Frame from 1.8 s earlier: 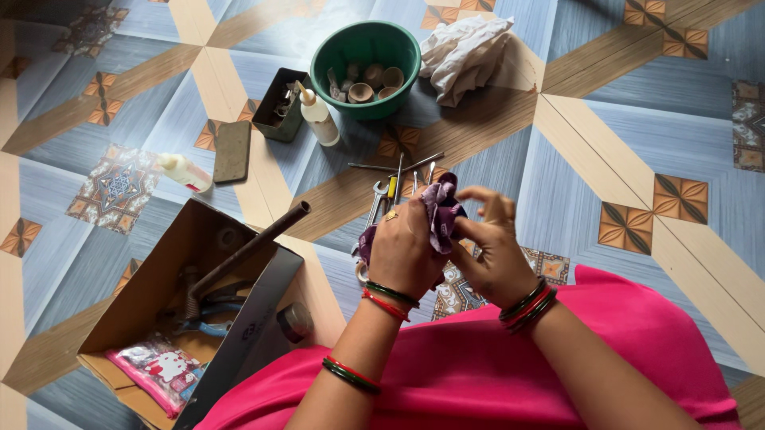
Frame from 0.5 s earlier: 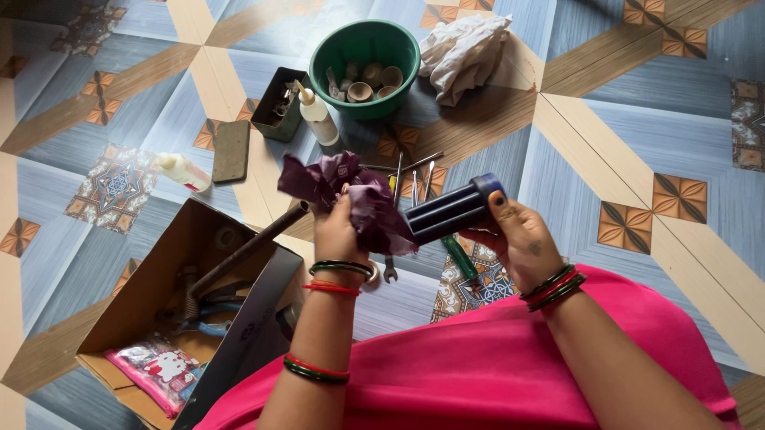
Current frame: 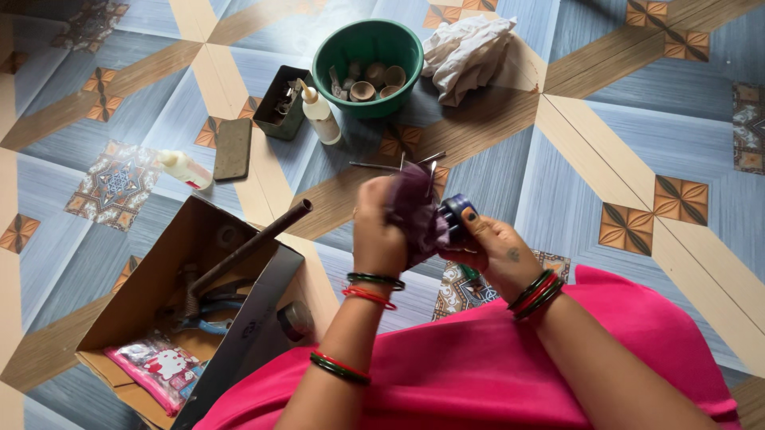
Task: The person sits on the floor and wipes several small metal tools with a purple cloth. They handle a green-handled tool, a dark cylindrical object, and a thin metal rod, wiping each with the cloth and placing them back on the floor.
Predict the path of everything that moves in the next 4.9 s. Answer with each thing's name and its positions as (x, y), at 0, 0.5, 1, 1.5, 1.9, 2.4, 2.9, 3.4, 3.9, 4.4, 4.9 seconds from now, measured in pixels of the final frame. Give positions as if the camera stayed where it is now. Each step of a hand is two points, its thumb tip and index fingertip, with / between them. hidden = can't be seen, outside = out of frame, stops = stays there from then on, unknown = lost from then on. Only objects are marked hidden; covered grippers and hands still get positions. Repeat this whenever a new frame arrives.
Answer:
purple cloth: (415, 213) (462, 229) (457, 244) (454, 251) (436, 245) (404, 216) (465, 231) (415, 225) (419, 202) (412, 200) (465, 199)
dark blue ribbed cylinder: (453, 215) (471, 203) (458, 211) (460, 213) (463, 212) (460, 217) (472, 204) (459, 218) (450, 226) (455, 220) (480, 225)
left hand: (397, 204)/(397, 174) (454, 243)/(446, 213) (459, 243)/(438, 206) (454, 257)/(426, 237) (444, 249)/(419, 233) (385, 192)/(349, 178) (459, 248)/(448, 199) (400, 216)/(393, 222) (402, 196)/(388, 177) (389, 225)/(381, 178) (455, 240)/(459, 203)
right hand: (471, 210)/(444, 226) (483, 208)/(461, 223) (477, 221)/(463, 229) (483, 215)/(465, 222) (481, 211)/(472, 217) (478, 208)/(466, 215) (487, 208)/(469, 216) (485, 207)/(463, 214) (467, 215)/(457, 222) (490, 201)/(469, 208) (491, 204)/(470, 209)

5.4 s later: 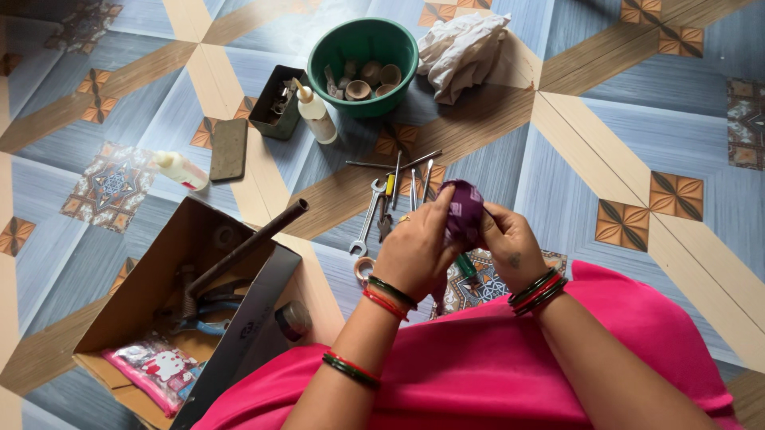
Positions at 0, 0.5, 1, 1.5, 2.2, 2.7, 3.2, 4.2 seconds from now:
purple cloth: (463, 213) (429, 227) (377, 187) (453, 203) (439, 236) (456, 225) (459, 220) (430, 217)
dark blue ribbed cylinder: (472, 214) (463, 204) (455, 215) (477, 197) (465, 210) (486, 199) (483, 203) (473, 203)
left hand: (465, 241)/(447, 187) (418, 210)/(427, 208) (369, 186)/(356, 165) (464, 233)/(448, 209) (458, 246)/(444, 217) (472, 250)/(445, 195) (475, 242)/(449, 198) (446, 218)/(438, 211)
right hand: (481, 212)/(461, 214) (466, 218)/(476, 211) (478, 205)/(469, 210) (491, 199)/(467, 208) (472, 225)/(475, 229) (518, 187)/(489, 191) (505, 188)/(472, 194) (506, 190)/(494, 178)

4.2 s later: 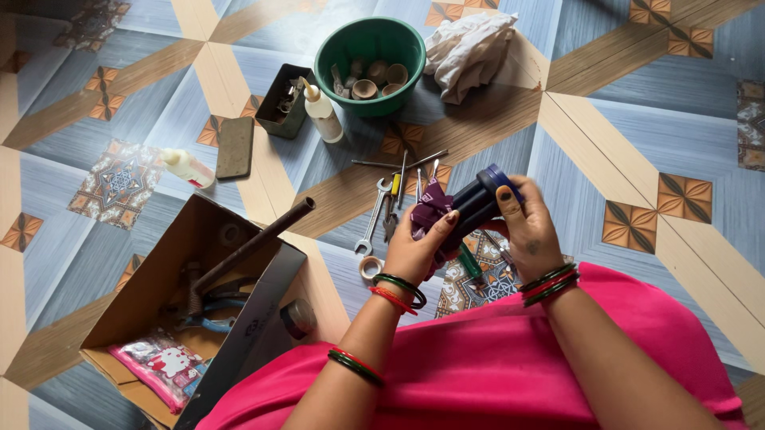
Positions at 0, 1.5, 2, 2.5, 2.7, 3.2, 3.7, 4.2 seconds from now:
purple cloth: (432, 217) (444, 206) (435, 214) (440, 210) (421, 200) (428, 198) (427, 200) (411, 192)
dark blue ribbed cylinder: (475, 203) (474, 220) (464, 217) (471, 224) (460, 224) (458, 235) stops
left hand: (447, 218)/(440, 211) (460, 238)/(448, 217) (472, 241)/(453, 230) (468, 221)/(451, 219) (439, 202)/(438, 211) (450, 207)/(432, 207) (448, 206)/(437, 214) (434, 198)/(423, 208)
right hand: (507, 190)/(496, 178) (460, 237)/(466, 200) (466, 236)/(465, 202) (454, 249)/(462, 205) (448, 254)/(450, 222) (439, 253)/(453, 213) (444, 261)/(447, 236) (483, 207)/(459, 237)

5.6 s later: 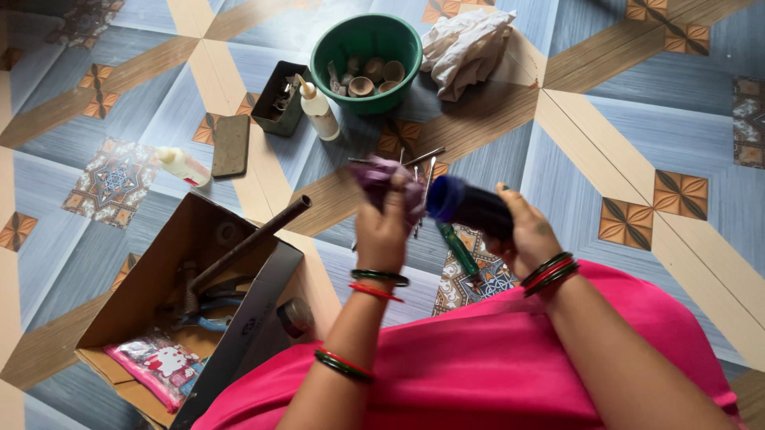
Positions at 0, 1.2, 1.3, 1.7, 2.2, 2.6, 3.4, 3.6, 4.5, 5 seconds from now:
purple cloth: (390, 186) (434, 193) (431, 196) (430, 227) (410, 248) (409, 241) (417, 197) (460, 198) (447, 205) (433, 243)
dark blue ribbed cylinder: (471, 208) (481, 215) (477, 216) (470, 220) (468, 220) (467, 216) (489, 207) (495, 214) (488, 217) (483, 218)
left hand: (394, 183)/(408, 186) (435, 227)/(456, 199) (427, 229)/(445, 200) (437, 250)/(434, 239) (431, 241)/(432, 234) (425, 215)/(429, 215) (425, 202)/(420, 176) (455, 218)/(454, 194) (473, 251)/(460, 225) (456, 242)/(455, 225)
right hand: (505, 185)/(491, 204) (500, 193)/(487, 220) (501, 193)/(487, 217) (499, 190)/(493, 204) (493, 196)/(490, 203) (494, 194)/(490, 203) (514, 184)/(501, 201) (507, 186)/(497, 206) (510, 187)/(498, 207) (517, 185)/(502, 199)

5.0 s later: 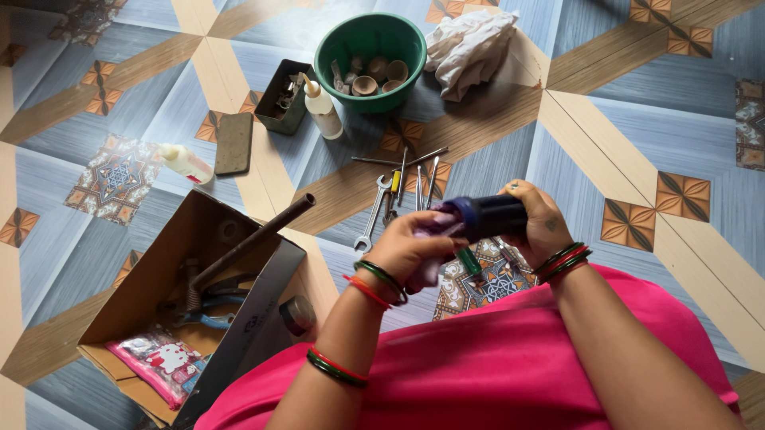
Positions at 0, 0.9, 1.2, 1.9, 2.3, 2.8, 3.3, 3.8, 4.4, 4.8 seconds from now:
purple cloth: (433, 242) (419, 225) (437, 229) (419, 222) (417, 223) (400, 215) (399, 209) (429, 221) (389, 212) (414, 226)
dark blue ribbed cylinder: (484, 217) (450, 204) (459, 204) (504, 164) (505, 165) (493, 167) stops
green-handled tool: (467, 259) (467, 259) (467, 259) (467, 259) (467, 259) (467, 259) (451, 229) (388, 217) (417, 267) (423, 267)
left hand: (456, 242)/(455, 224) (440, 217)/(430, 196) (452, 229)/(450, 203) (425, 208)/(406, 182) (425, 208)/(406, 188) (402, 197)/(386, 190) (390, 188)/(387, 192) (407, 205)/(410, 208) (355, 186)/(375, 189) (397, 202)/(397, 207)
right hand: (517, 185)/(502, 199) (482, 204)/(462, 195) (456, 234)/(465, 184) (491, 184)/(521, 153) (494, 186)/(522, 154) (488, 204)/(500, 204) (456, 236)/(472, 231) (436, 246)/(442, 240) (428, 240)/(428, 265) (422, 254)/(431, 246)

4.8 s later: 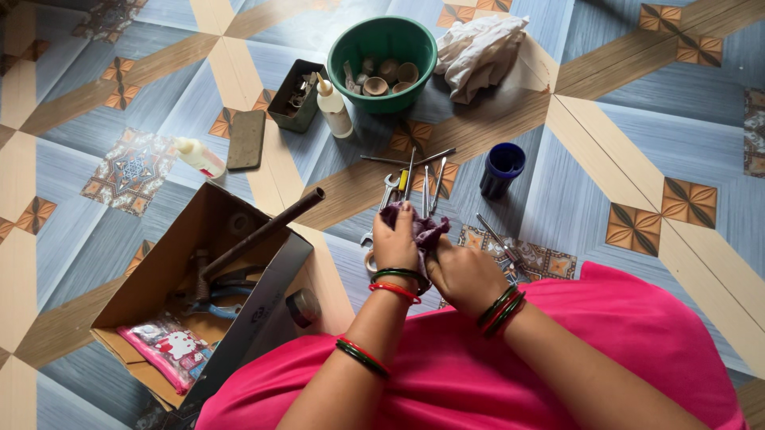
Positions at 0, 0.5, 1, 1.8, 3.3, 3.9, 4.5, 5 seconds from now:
purple cloth: (421, 228) (411, 227) (402, 227) (368, 214) (443, 201) (381, 203) (449, 222) (440, 222)
green-handled tool: (437, 257) (443, 257) (421, 252) (440, 234) hidden (425, 216) (448, 178) hidden
left hand: (404, 204)/(404, 209) (390, 189)/(401, 199) (367, 192)/(382, 203) (324, 171)/(338, 176) (447, 227)/(433, 183) (360, 188)/(381, 200) (450, 223)/(459, 208) (441, 213)/(439, 191)
right hand: (428, 256)/(437, 249) (441, 238)/(443, 274) (415, 266)/(432, 253) (447, 232)/(436, 261) (446, 238)/(434, 221) (437, 245)/(419, 218) (469, 222)/(467, 211) (452, 237)/(438, 222)

